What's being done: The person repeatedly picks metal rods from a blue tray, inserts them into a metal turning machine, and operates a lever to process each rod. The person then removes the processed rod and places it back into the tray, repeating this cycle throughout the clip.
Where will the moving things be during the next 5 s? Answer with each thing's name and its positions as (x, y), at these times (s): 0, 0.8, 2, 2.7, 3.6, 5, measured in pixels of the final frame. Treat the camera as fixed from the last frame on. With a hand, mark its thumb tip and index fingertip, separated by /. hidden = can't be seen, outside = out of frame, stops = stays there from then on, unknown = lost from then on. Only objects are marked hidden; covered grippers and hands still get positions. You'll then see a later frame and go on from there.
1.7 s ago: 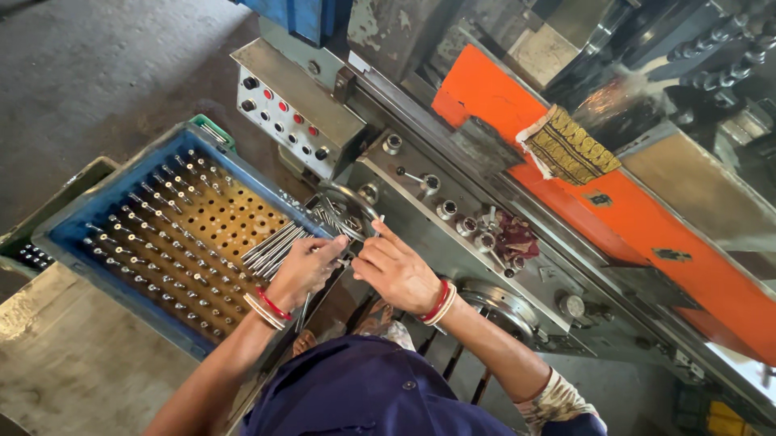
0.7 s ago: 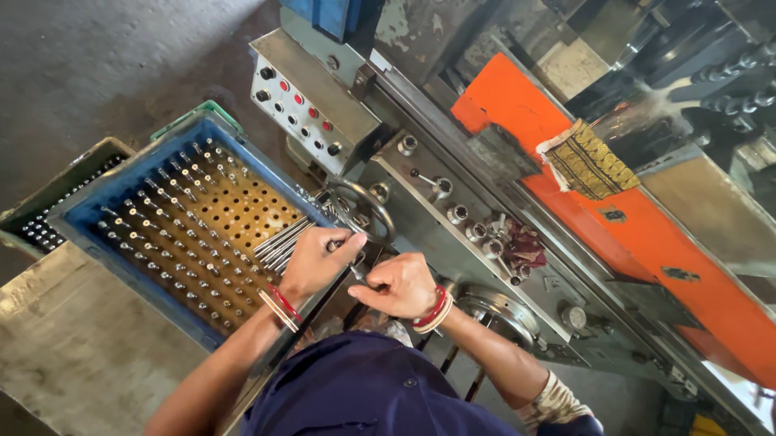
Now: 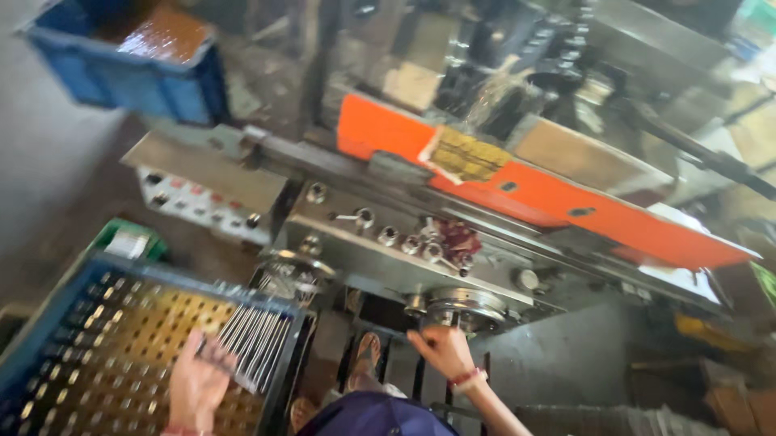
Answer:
long metal tailstock lever: (691, 148) (691, 148) (677, 162) (674, 161) (672, 163) (679, 166)
steel rod: (228, 368) (330, 118) (490, 126) (486, 128) (492, 121) (483, 114)
steel rod: hidden hidden (497, 95) (497, 95) (495, 94) (471, 119)
small metal drive clamp: hidden hidden (461, 84) (461, 84) (465, 86) (455, 118)
left hand: (194, 331)/(205, 336) (356, 109)/(361, 111) (492, 78)/(491, 87) (482, 78)/(485, 91) (479, 76)/(490, 87) (481, 94)/(480, 104)
right hand: (410, 339)/(431, 350) (613, 272)/(617, 269) (730, 191)/(736, 213) (732, 191)/(739, 215) (733, 196)/(746, 221) (739, 194)/(758, 214)

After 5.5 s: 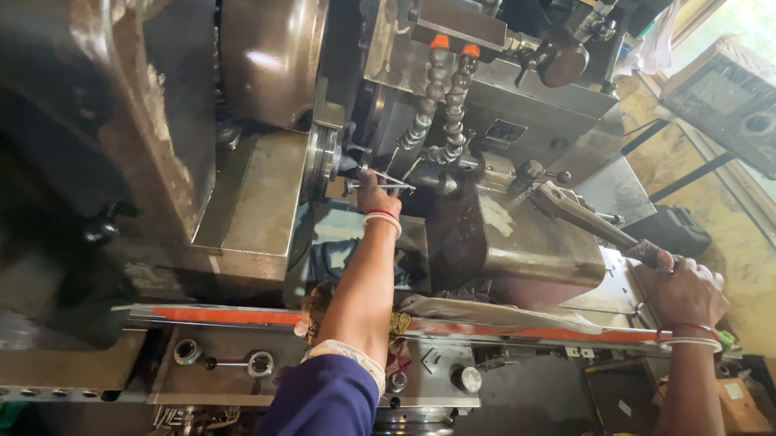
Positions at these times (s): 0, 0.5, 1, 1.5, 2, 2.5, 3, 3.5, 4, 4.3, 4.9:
long metal tailstock lever: (597, 220) (596, 225) (594, 223) (596, 227) (597, 238) hidden hidden hidden hidden hidden hidden
small control lever with black knob: (229, 363) (229, 363) (229, 363) (229, 363) (237, 359) (244, 355) (229, 380) stops
steel rod: (382, 187) (381, 187) (381, 184) (385, 180) (401, 209) outside outside outside outside outside hidden
small metal drive clamp: (347, 187) (347, 186) (348, 187) (348, 186) (394, 172) (228, 350) outside outside outside outside hidden
left hand: (365, 169)/(366, 169) (366, 168)/(366, 166) (364, 164)/(366, 161) (364, 162)/(364, 157) (413, 182)/(414, 173) outside outside outside outside outside outside
right hand: (665, 253)/(677, 267) (663, 253)/(678, 264) (656, 259)/(671, 278) (652, 271)/(673, 264) (418, 386)/(412, 362) (231, 373)/(224, 341) outside outside outside outside outside

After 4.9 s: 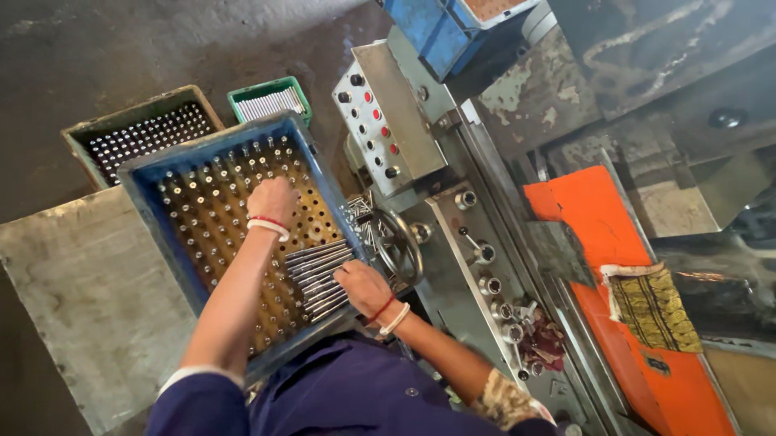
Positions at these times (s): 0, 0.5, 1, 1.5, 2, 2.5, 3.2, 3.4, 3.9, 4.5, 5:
steel rod: hidden hidden (346, 256) (362, 281) (343, 252) (348, 269) (368, 278) (383, 260) (309, 275) (347, 305) (315, 281)
thin metal hex key: hidden hidden hidden hidden hidden (422, 282) (389, 308) (408, 288) hidden hidden hidden
small metal drive clamp: hidden hidden hidden (344, 258) (349, 253) (357, 271) (375, 281) (391, 260) (301, 248) (350, 277) (313, 252)
left hand: (297, 190)/(283, 195) (302, 168)/(284, 177) (315, 223)/(318, 245) (350, 235)/(356, 243) (366, 244)/(367, 243) (380, 265)/(366, 283) (402, 274)/(386, 294) (411, 256)/(398, 271) (307, 228)/(308, 243) (359, 260)/(357, 263) (322, 235)/(320, 235)
right hand: (342, 283)/(344, 283) (367, 274)/(369, 267) (363, 278)/(370, 277) (375, 303)/(384, 303) (363, 321)/(377, 313) (389, 320)/(392, 311) (398, 319)/(403, 348) (422, 301)/(421, 332) (494, 376)/(484, 389) (461, 371)/(458, 384) (443, 369)/(448, 378)

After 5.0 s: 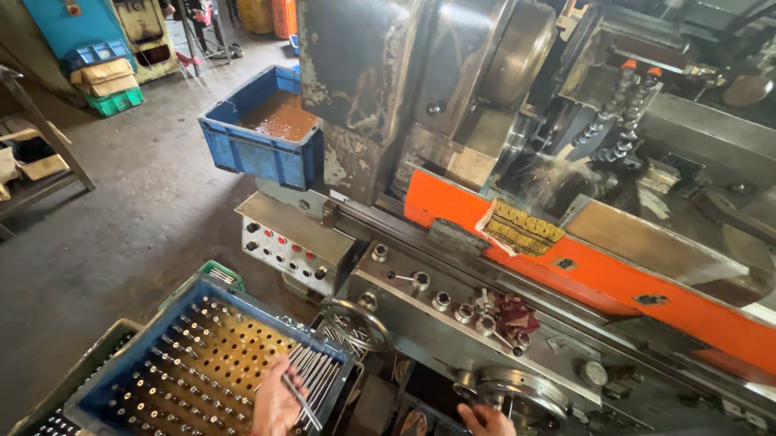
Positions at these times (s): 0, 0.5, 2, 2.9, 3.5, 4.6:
long metal tailstock lever: (752, 226) (752, 226) (774, 244) (768, 241) (767, 245) outside
steel rod: hidden hidden (561, 178) (561, 178) (556, 177) (543, 183)
steel rod: (302, 402) (349, 274) (555, 208) (554, 211) (551, 207) (552, 182)
small metal drive clamp: hidden hidden (529, 169) (529, 169) (530, 168) (516, 180)
small metal drive clamp: (286, 378) (345, 240) hidden hidden hidden (530, 173)
left hand: (285, 358)/(284, 359) (361, 241)/(362, 237) (556, 160)/(557, 166) (547, 162)/(555, 171) (536, 164)/(537, 169) (534, 168)/(533, 169)
right hand: (464, 402)/(475, 407) (638, 391)/(641, 389) outside outside outside outside

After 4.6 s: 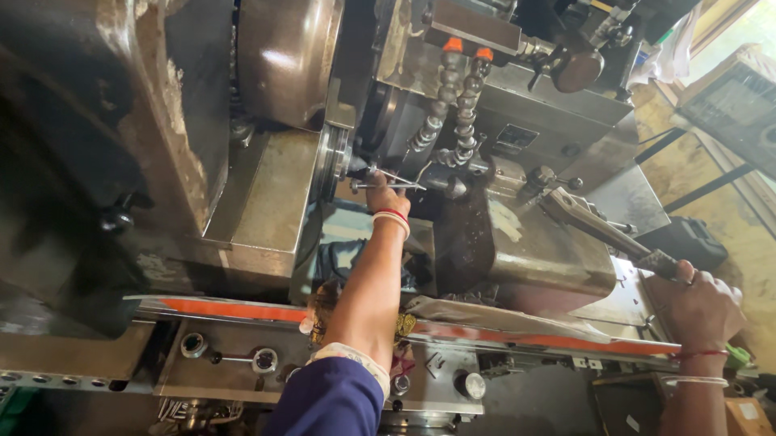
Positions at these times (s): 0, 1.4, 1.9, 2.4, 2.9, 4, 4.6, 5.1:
long metal tailstock lever: (606, 228) (598, 244) hidden hidden hidden hidden hidden hidden
small control lever with black knob: (235, 358) hidden (238, 360) (233, 376) stops
steel rod: (388, 187) (366, 207) outside outside outside outside outside hidden
small metal drive clamp: (356, 185) (358, 181) outside outside outside outside hidden hidden
left hand: (374, 166)/(374, 164) (386, 192)/(386, 184) outside outside outside outside outside outside
right hand: (687, 270)/(691, 286) (363, 410)/(342, 378) (230, 364)/(235, 324) outside outside outside outside outside

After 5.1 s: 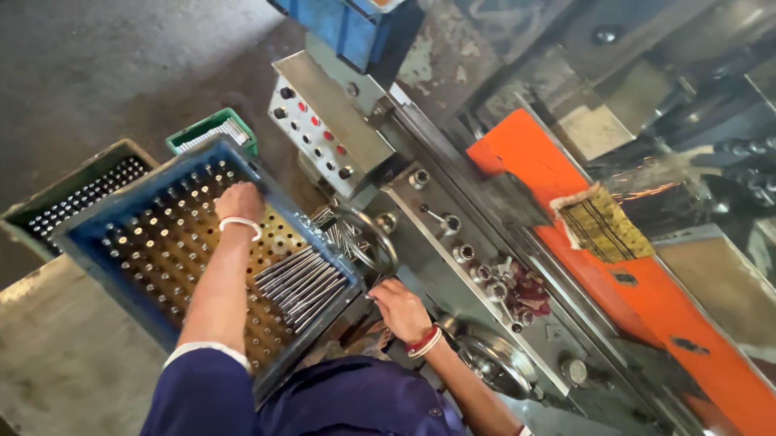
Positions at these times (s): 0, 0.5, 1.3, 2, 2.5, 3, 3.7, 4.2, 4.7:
steel rod: hidden (366, 270) (335, 276) (327, 274) (317, 332) (318, 338) (321, 337) (318, 336) (350, 292)
thin metal hex key: hidden hidden hidden (372, 307) (415, 276) (376, 313) (419, 286) (424, 299) (376, 330)
small metal drive clamp: hidden hidden (314, 263) (336, 276) (352, 292) stops
left hand: (253, 192)/(252, 194) (275, 221)/(265, 224) (313, 248)/(322, 252) (356, 262)/(352, 273) (365, 276)/(355, 296) (367, 280)/(355, 303) (372, 279)/(358, 302) (375, 283)/(364, 304) (380, 292)/(366, 304)
right hand: (377, 302)/(371, 294) (363, 275)/(363, 264) (351, 291)/(363, 294) (377, 316)/(378, 312) (383, 323)/(382, 309) (380, 322)/(377, 317) (381, 328)/(384, 314) (382, 336)/(387, 326) (369, 341)/(404, 352)

